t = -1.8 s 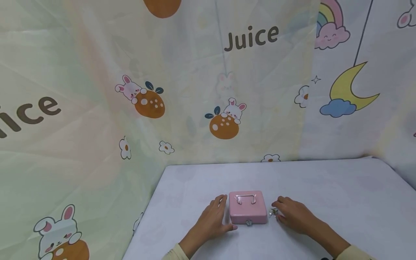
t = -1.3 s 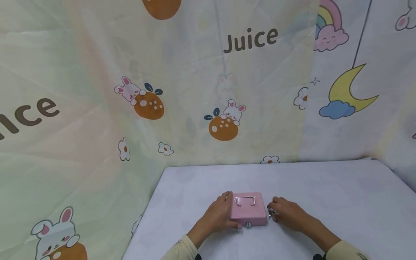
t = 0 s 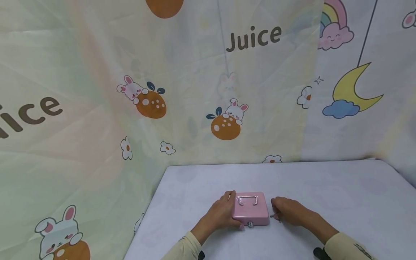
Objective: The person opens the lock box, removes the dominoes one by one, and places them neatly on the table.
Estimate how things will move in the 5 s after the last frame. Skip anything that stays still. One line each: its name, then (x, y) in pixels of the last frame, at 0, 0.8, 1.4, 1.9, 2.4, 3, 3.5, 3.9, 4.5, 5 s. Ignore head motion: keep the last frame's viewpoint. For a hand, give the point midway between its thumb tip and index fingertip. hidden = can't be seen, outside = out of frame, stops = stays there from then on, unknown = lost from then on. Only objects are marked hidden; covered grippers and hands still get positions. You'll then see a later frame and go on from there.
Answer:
small silver keys on a ring: (274, 215) (277, 217) (277, 222) (276, 225) (268, 230) (258, 231) (254, 228) stops
right hand: (277, 217) (281, 222) (282, 226) (281, 233) (275, 239) (264, 239) (261, 237) stops

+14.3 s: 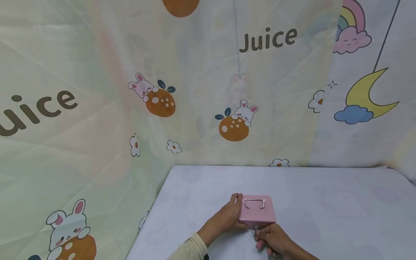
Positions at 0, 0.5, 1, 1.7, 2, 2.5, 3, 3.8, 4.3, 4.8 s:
right hand: (258, 240) (258, 240) (259, 240) (258, 240) (258, 240) (259, 240) (265, 249) (279, 238) (276, 224) (273, 216)

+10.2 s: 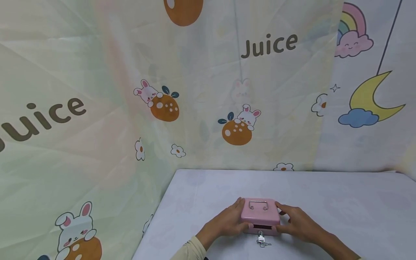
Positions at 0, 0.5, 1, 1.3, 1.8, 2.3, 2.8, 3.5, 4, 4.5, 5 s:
left hand: (250, 212) (250, 212) (250, 210) (250, 210) (251, 208) (251, 207) (250, 205) (250, 204) (249, 203) (250, 201) (249, 199)
right hand: (276, 218) (277, 219) (277, 217) (276, 216) (276, 214) (276, 212) (276, 210) (275, 208) (275, 206) stops

